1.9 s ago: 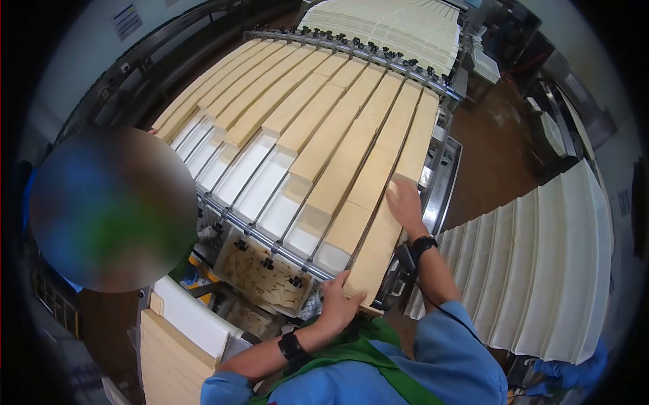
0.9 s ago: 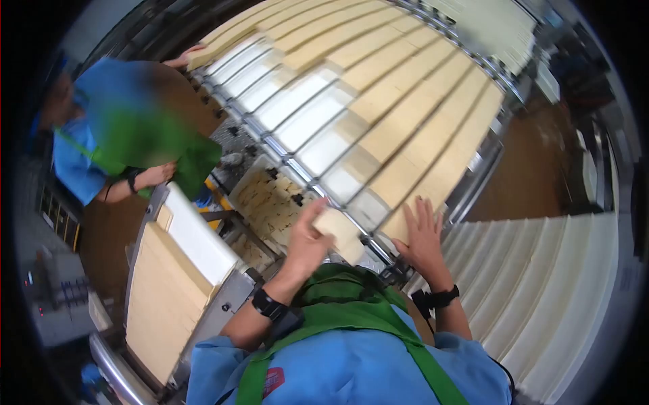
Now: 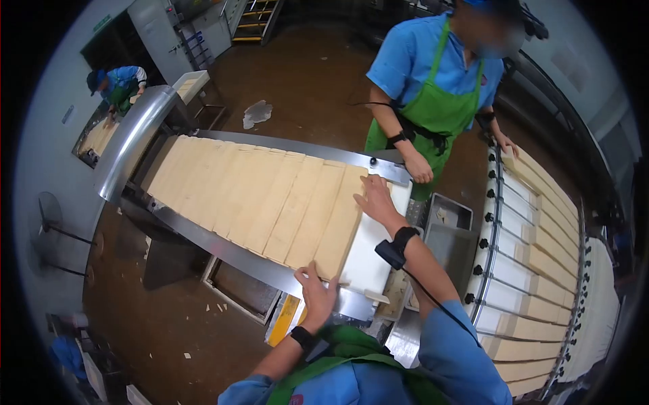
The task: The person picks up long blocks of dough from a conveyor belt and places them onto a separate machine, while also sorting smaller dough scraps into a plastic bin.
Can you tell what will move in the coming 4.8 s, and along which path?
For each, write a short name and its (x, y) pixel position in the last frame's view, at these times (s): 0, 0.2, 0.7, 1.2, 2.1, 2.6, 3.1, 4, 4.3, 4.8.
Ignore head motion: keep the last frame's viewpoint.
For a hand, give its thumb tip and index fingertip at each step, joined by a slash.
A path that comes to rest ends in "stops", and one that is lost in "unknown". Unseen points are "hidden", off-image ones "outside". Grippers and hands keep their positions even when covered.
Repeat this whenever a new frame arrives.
long dough block: (340, 223) (338, 219) (340, 218) (371, 231) (517, 271) (535, 275) (536, 278) hidden hidden (526, 275)
long dough block: hidden hidden hidden hidden hidden (299, 211) (299, 211) (294, 211) (297, 208) (349, 224)
left hand: (334, 278)/(309, 262) (338, 274)/(315, 255) (341, 273)/(320, 253) (348, 269)/(331, 242) (499, 271)/(510, 249) (502, 258)/(513, 246) (423, 258)/(433, 239) (292, 253)/(267, 239) (295, 253)/(269, 237) (320, 255)/(305, 229)
right hand: (355, 197)/(361, 178) (349, 186)/(356, 171) (352, 185)/(364, 173) (391, 200)/(404, 193) (522, 273)/(529, 276) (503, 268)/(517, 259) (495, 264)/(510, 249) (308, 173)/(314, 160) (307, 172)/(314, 162) (378, 197)/(391, 193)

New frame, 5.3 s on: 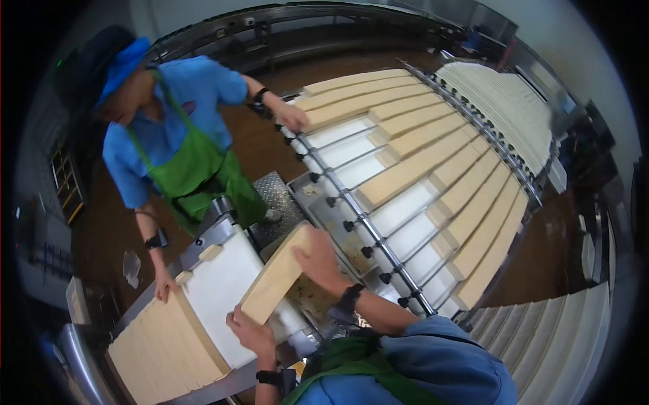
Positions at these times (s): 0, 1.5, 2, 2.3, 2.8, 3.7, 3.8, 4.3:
long dough block: (276, 275) (414, 198) hidden hidden hidden (419, 198) stops
long dough block: hidden (182, 340) (176, 349) (179, 347) (192, 331) (340, 263) (392, 251) (416, 235)
left hand: (262, 318)/(240, 305) (277, 300)/(265, 287) (219, 369)/(202, 378) (218, 366)/(201, 375) (223, 356)/(202, 361) (306, 304)/(291, 282) (356, 288)/(349, 261) (405, 262)/(392, 239)
right hand: (294, 248)/(305, 228) (364, 225)/(366, 202) (179, 312)/(169, 301) (171, 306)/(165, 292) (194, 287)/(191, 271) (374, 234)/(390, 221) (427, 217)/(437, 210) (424, 211)/(437, 208)

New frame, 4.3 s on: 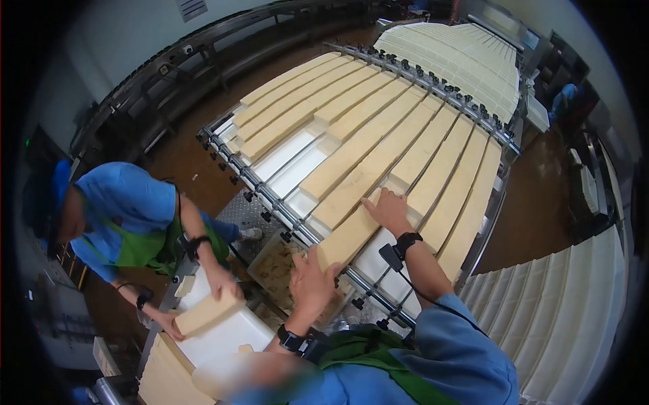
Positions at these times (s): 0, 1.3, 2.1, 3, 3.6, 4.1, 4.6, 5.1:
long dough block: (350, 233) (367, 214) (378, 202) (378, 202) (378, 202) hidden hidden hidden
long dough block: hidden hidden hidden (180, 371) (180, 371) (175, 376) (181, 371) (197, 348)
left hand: (336, 268)/(316, 247) (261, 319)/(250, 308) (270, 361)/(277, 363) (265, 360)/(276, 364) (254, 377)/(261, 378) (214, 389)/(203, 401) (213, 386)/(200, 395) (215, 370)/(194, 370)
right hand: (363, 200)/(382, 192) (337, 261)/(326, 256) (330, 261)/(324, 256) (333, 253)/(324, 249) (324, 255)/(315, 232) (174, 342)/(165, 335) (168, 343)/(162, 333) (190, 310)/(190, 293)

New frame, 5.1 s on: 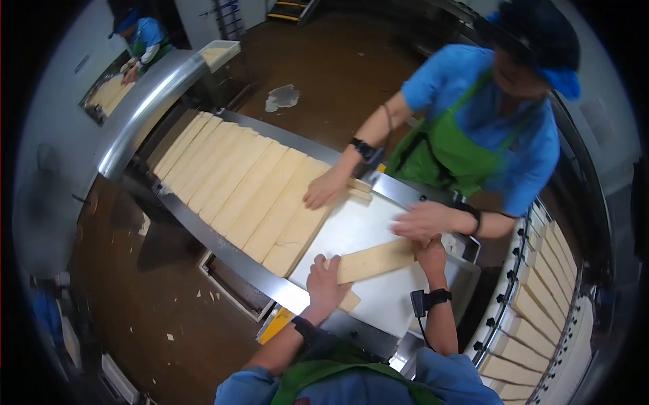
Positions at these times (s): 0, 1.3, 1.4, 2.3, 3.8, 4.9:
long dough block: (375, 260) (485, 393) (487, 394) (498, 391) (503, 393) hidden
long dough block: hidden hidden hidden (353, 261) (353, 261) (337, 245)
small dough scrap: hidden hidden hidden (467, 357) (420, 330) (412, 332)
square dough scrap: hidden hidden hidden (442, 308) (442, 308) (427, 293)
left hand: (347, 284)/(335, 255) (478, 392)/(489, 382) (478, 393)/(489, 383) (458, 353)/(478, 340) (414, 342)/(424, 333) (310, 295)/(290, 280)
right hand: (411, 238)/(427, 233) (499, 381)/(497, 386) (501, 384)/(501, 388) (469, 388)/(475, 385) (471, 386)/(484, 375) (426, 297)/(435, 280)

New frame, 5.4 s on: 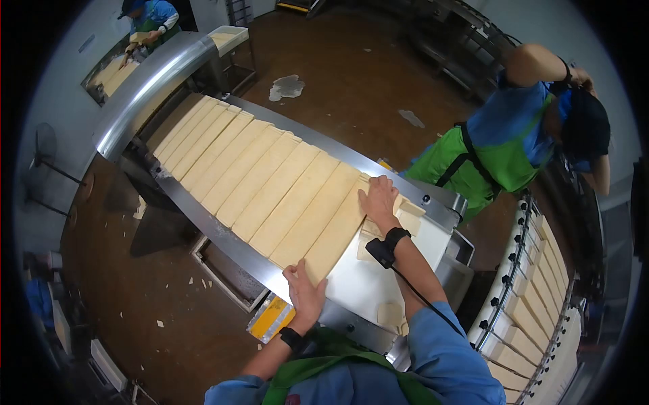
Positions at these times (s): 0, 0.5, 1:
long dough block: (335, 233) (342, 237) (402, 263)
left hand: (324, 282)/(302, 260) (333, 283)/(309, 261) (373, 297)/(362, 272)
right hand: (359, 193)/(370, 182) (358, 198)/(371, 187) (424, 239)/(438, 229)

